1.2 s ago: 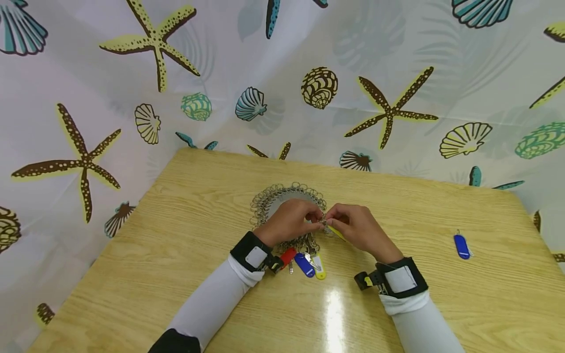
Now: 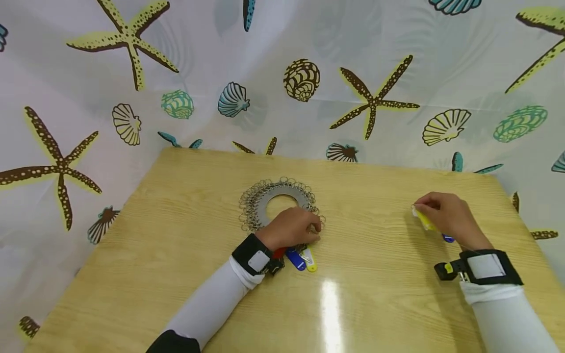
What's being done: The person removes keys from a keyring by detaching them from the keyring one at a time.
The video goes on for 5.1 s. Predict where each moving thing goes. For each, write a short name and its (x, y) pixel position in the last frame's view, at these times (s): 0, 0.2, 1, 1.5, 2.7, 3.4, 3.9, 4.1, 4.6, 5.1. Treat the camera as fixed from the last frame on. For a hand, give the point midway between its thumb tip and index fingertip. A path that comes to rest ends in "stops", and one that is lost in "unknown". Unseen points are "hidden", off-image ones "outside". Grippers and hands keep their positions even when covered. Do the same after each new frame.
key with white-labelled yellow tag: (309, 259) (309, 259) (309, 259) (309, 259) (310, 234) stops
left hand: (320, 234) (318, 229) (306, 224) (302, 225) (305, 232) (306, 229) stops
right hand: (408, 206) (420, 206) (420, 211) (368, 213) (313, 231) (311, 223) (308, 222) (304, 225) stops

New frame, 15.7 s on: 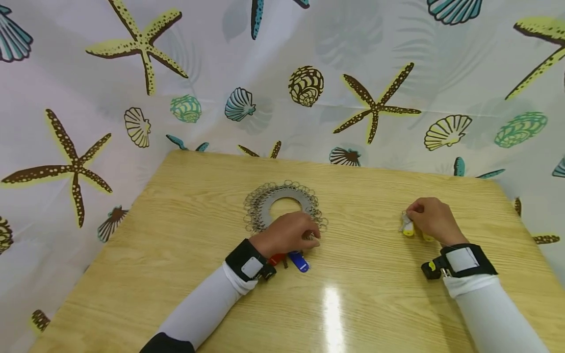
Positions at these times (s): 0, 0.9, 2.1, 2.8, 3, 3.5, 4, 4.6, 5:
key with blue tag: (299, 262) (299, 262) (317, 235) (313, 238) (312, 240) stops
left hand: (319, 240) (297, 233) (300, 232) (309, 226) stops
right hand: (402, 210) (314, 238) (315, 232) (312, 220) stops

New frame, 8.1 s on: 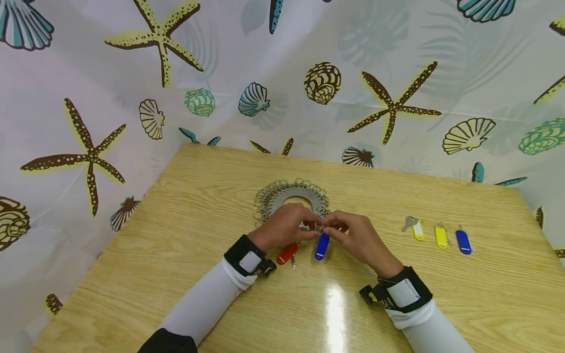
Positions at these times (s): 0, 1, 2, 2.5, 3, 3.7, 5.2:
key with blue tag: (322, 246) (322, 237) (330, 239) (332, 239) (333, 239) (334, 240) (379, 228)
left hand: (321, 227) (322, 224) (321, 225) (321, 226) (322, 224) (321, 224) (321, 242)
right hand: (322, 226) (324, 221) (323, 222) (325, 222) (324, 222) (325, 224) (371, 211)

